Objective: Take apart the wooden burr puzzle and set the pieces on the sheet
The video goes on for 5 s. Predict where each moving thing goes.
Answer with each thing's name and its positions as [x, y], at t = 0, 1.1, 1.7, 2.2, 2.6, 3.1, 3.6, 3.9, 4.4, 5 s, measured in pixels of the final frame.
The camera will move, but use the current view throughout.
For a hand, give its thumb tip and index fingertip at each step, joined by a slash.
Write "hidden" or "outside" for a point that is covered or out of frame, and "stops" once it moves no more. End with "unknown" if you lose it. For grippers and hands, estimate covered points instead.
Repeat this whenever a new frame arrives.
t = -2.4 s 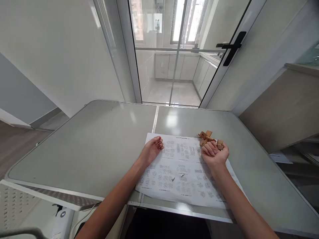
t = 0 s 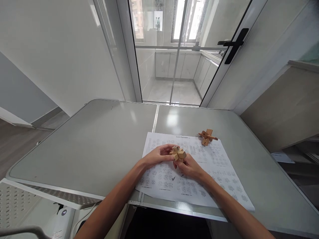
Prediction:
light wooden burr puzzle: [178, 154] [179, 154] [175, 148] stops
left hand: [175, 159]/[180, 148] [175, 157]/[180, 149] [172, 151]/[176, 143] [175, 154]/[174, 141] [175, 154]/[173, 141] [174, 148]/[176, 143] [175, 149]/[176, 143] [175, 150]/[176, 144] [175, 149]/[176, 146] [174, 147]/[178, 143]
right hand: [173, 161]/[177, 169] [173, 159]/[176, 168] [178, 152]/[176, 160] [173, 155]/[180, 159] [173, 154]/[179, 158] [175, 154]/[179, 158] [174, 155]/[181, 159] [174, 155]/[181, 161] [175, 154]/[178, 161] [171, 159]/[180, 142]

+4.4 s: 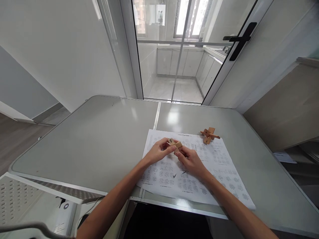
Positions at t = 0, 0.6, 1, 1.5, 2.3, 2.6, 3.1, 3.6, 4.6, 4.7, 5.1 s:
light wooden burr puzzle: [175, 145] [176, 145] [177, 145] [173, 144] [166, 137] [167, 139] [171, 141] [172, 143] [177, 148] stops
notched light wooden puzzle piece: hidden hidden hidden hidden [172, 155] [173, 160] [172, 161] [172, 166] stops
left hand: [176, 147]/[178, 143] [175, 144]/[179, 141] [175, 145]/[180, 142] [169, 138]/[174, 144] [162, 131]/[169, 136] [163, 132]/[170, 136] [170, 139]/[174, 137] [171, 140]/[175, 140] [181, 161]/[178, 136] [181, 160]/[178, 136] [180, 158]/[179, 140]
right hand: [176, 152]/[179, 158] [172, 156]/[181, 140] [176, 151]/[180, 141] [180, 148]/[178, 144] [176, 152]/[176, 153] [176, 152]/[177, 156] [176, 153]/[176, 157] [175, 153]/[176, 156] [179, 150]/[175, 147] stops

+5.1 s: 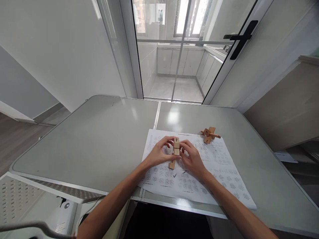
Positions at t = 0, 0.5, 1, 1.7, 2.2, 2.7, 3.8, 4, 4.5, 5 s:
notched light wooden puzzle piece: hidden hidden hidden hidden hidden hidden hidden [178, 145] [177, 147] [184, 149]
left hand: [181, 158]/[180, 140] [181, 157]/[178, 140] [182, 158]/[178, 141] [182, 160]/[179, 142] [183, 158]/[178, 141] [183, 160]/[180, 142] [178, 155]/[179, 143] [179, 157]/[177, 142] [179, 160]/[176, 146] [182, 163]/[179, 147]
right hand: [178, 150]/[174, 148] [177, 151]/[174, 148] [178, 152]/[175, 149] [178, 153]/[175, 151] [175, 155]/[170, 146] [174, 154]/[171, 153] [180, 149]/[175, 153] [184, 144]/[178, 149] [183, 144]/[179, 149] [190, 138]/[187, 148]

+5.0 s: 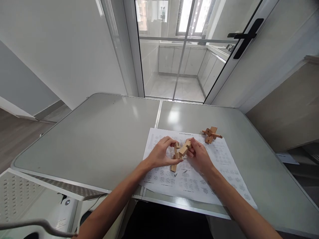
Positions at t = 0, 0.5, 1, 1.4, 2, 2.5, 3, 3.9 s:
light wooden burr puzzle: [176, 151] [179, 164] [173, 150] [172, 149] [175, 153] [174, 153] [166, 141] [154, 134]
notched light wooden puzzle piece: [173, 167] [174, 164] [170, 152] [169, 152] [172, 156] [171, 155] [164, 143] [152, 137]
notched light wooden puzzle piece: [185, 148] [187, 147] [185, 151] [184, 153] [182, 154] [179, 154] [170, 141] [157, 134]
left hand: [183, 162]/[180, 146] [183, 178]/[186, 160] [179, 159]/[177, 144] [178, 158]/[176, 144] [181, 166]/[180, 147] [181, 163]/[179, 148] [174, 146]/[167, 135] [159, 135]/[152, 130]
right hand: [192, 137]/[189, 147] [193, 135]/[194, 148] [189, 138]/[190, 149] [185, 140]/[190, 151] [182, 144]/[183, 148] [181, 146]/[180, 148] stops

